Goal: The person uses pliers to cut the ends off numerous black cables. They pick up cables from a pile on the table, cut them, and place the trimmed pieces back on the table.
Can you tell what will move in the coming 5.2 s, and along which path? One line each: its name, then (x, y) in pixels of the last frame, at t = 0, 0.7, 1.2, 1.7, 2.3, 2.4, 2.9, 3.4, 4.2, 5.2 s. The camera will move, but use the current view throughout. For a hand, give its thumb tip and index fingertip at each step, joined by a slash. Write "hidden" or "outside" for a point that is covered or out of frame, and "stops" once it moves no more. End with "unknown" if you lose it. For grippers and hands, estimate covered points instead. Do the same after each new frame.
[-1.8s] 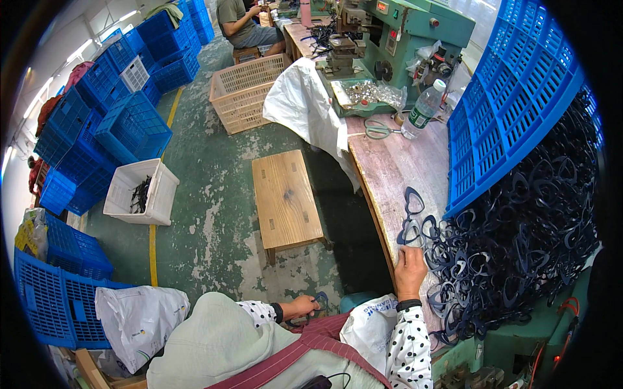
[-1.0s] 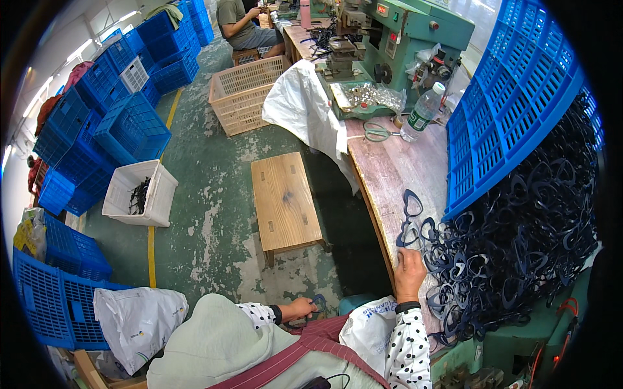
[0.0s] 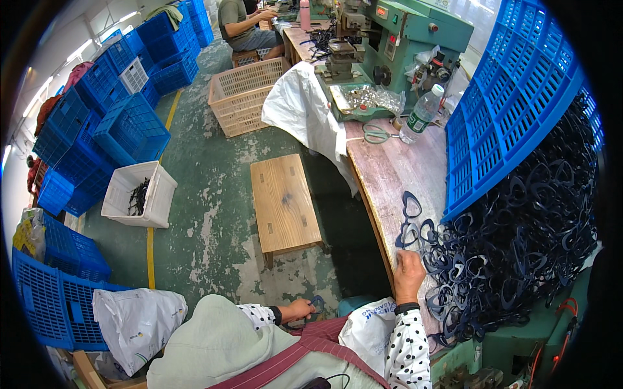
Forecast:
dark blue eyeglass frame: (313, 309) (313, 309) (313, 310) (311, 310) (312, 309) (308, 308) (311, 280) (447, 241) hidden hidden
left hand: (315, 309)/(315, 312) (316, 309)/(315, 311) (316, 309)/(313, 312) (314, 309)/(312, 312) (316, 308)/(315, 310) (314, 308)/(312, 309) (320, 268)/(316, 270) (445, 249)/(445, 230) (290, 316)/(288, 309) (212, 349)/(214, 352)
right hand: (402, 258)/(400, 254) (402, 257)/(401, 252) (401, 257)/(401, 253) (401, 256)/(400, 252) (401, 257)/(400, 252) (400, 262)/(400, 258) (420, 387)/(424, 385) outside outside (242, 256)/(244, 252)

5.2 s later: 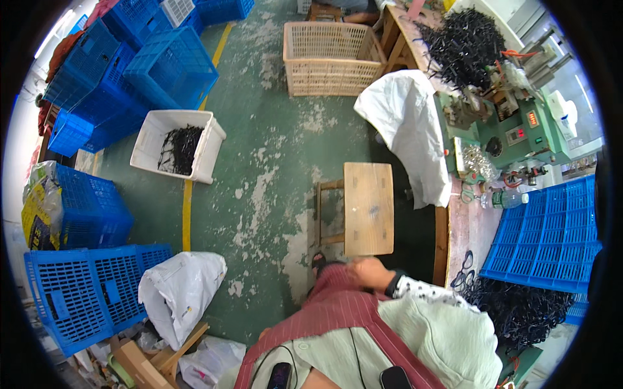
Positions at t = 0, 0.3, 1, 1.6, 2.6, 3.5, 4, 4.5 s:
wooden stool: (368, 208) (368, 208) (368, 203) (342, 108) (327, 76) (343, 94) (346, 90) (329, 88)
white plastic crate with black pieces: (178, 146) (178, 146) (178, 146) (178, 146) (178, 146) (178, 146) (181, 143) (209, 147)
left hand: (269, 326)/(269, 326) (258, 321)/(258, 324) (349, 172)/(345, 169) (331, 85)/(322, 91) (334, 100)/(331, 85) (261, 158)/(249, 155) (195, 172)/(187, 171) (228, 170)/(225, 170)
right hand: (350, 276)/(349, 271) (350, 239)/(350, 235) (366, 258)/(364, 265) (336, 147)/(342, 151) (389, 133)/(392, 138) (364, 121)/(369, 127) (370, 116)/(377, 123) (329, 127)/(345, 124)

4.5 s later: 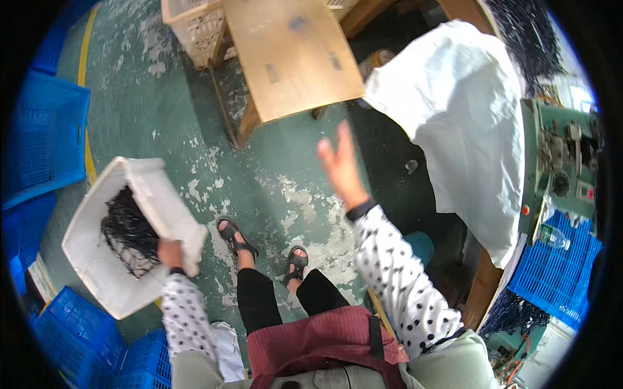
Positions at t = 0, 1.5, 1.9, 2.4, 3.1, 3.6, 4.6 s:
white plastic crate with black pieces: (131, 233) (354, 206) (401, 190) (430, 104) stops
pair of yellow-lidded jars: (377, 63) (377, 63) (377, 63) (377, 63) (381, 80) (381, 86) (350, 194)
white woven sack sheet: (462, 122) (462, 122) (462, 122) (476, 90) (467, 146) stops
left hand: (174, 244)/(170, 245) (303, 265)/(279, 255) (396, 233)/(388, 224) (292, 17)/(288, 4) (275, 7)/outside (274, 21)/outside outside
right hand: (318, 145)/(343, 123) (404, 236)/(404, 238) (419, 222)/(426, 218) (366, 120)/(360, 116) (379, 89)/(385, 94) (375, 100)/(384, 101) (345, 202)/(357, 199)

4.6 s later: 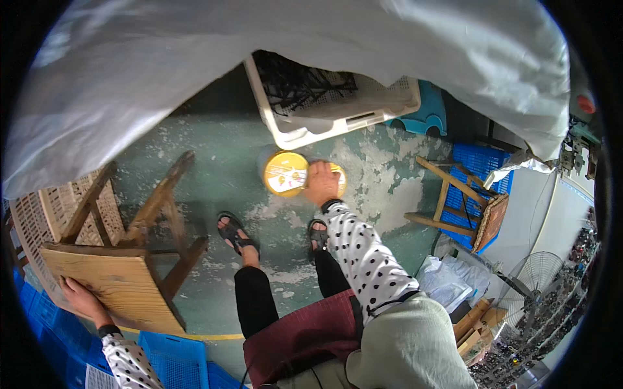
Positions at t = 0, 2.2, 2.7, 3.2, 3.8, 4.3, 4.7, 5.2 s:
white plastic crate with black pieces: (331, 97) (322, 94) (266, 99) (202, 160) stops
pair of yellow-lidded jars: (302, 175) (403, 158) (403, 158) (403, 158) (403, 158) (403, 158) hidden hidden
right hand: (307, 185)/(313, 169) (396, 129)/(392, 117) (317, 114)/(305, 104) (276, 231)/(256, 219) (406, 249)/(397, 236) (403, 223)/(391, 210) unknown

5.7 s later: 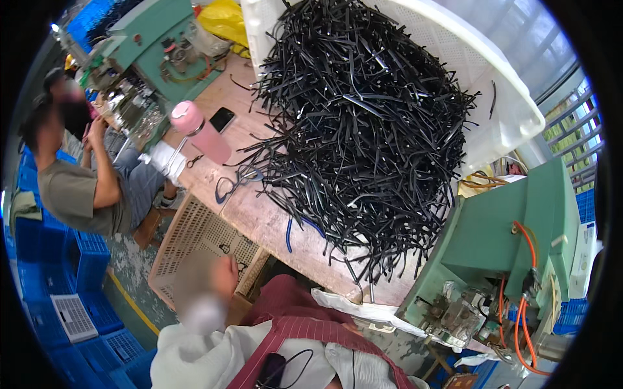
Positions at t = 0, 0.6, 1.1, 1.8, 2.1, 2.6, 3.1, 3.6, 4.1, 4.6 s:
white plastic crate with black pieces: (375, 324) (375, 324) (353, 316) (325, 292) (329, 287) (340, 286) stops
white woven sack sheet: (360, 309) (360, 309) (360, 309) (360, 309) (360, 309) (360, 309) (363, 310) (367, 308) (375, 306) (386, 316)
left hand: (235, 266)/(234, 269) (260, 210)/(264, 198) (255, 208)/(258, 198) (254, 206)/(258, 198) (255, 203)/(255, 197) (269, 208)/(264, 197) (265, 216)/(262, 204) (254, 214)/(255, 206) (331, 307)/(344, 297) (366, 324)/(367, 319)
right hand: (337, 333)/(338, 330) (326, 303)/(335, 300) (323, 298)/(334, 294) (276, 253)/(281, 248) (303, 282)/(303, 279) (308, 321)/(313, 316) (312, 291)/(316, 285) (305, 303)/(304, 294) (338, 296)/(355, 300) (342, 322)/(345, 325)

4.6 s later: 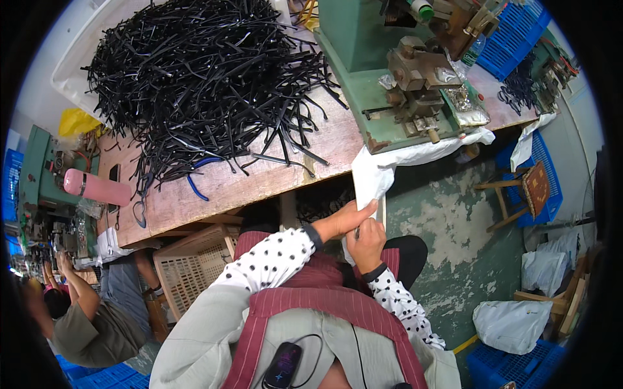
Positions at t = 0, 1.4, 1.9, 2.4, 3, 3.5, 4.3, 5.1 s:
white plastic crate with black pieces: (336, 204) (336, 204) (336, 204) (336, 204) (336, 204) (336, 204) (326, 250) (268, 223)
white woven sack sheet: (378, 173) (352, 187) stops
blue-handled pliers: (195, 175) (195, 175) (203, 168) (201, 117) (266, 182) (306, 223) hidden (300, 256)
black eyeglass temple arm: hidden hidden hidden hidden (184, 172) (190, 187) (205, 193) (210, 222)
left hand: (374, 203)/(376, 201) outside/(89, 385) (152, 208)/(139, 200) (161, 204)/(145, 193) (180, 170)/(177, 161) (207, 186)/(186, 164) (211, 181)/(212, 175) (217, 202)/(222, 195)
right hand: (351, 227)/(356, 225) (232, 208)/(234, 203) (211, 183)/(207, 178) (208, 123)/(208, 115) (265, 194)/(262, 171) (299, 229)/(301, 217) (326, 266)/(328, 263) (299, 262)/(296, 251)

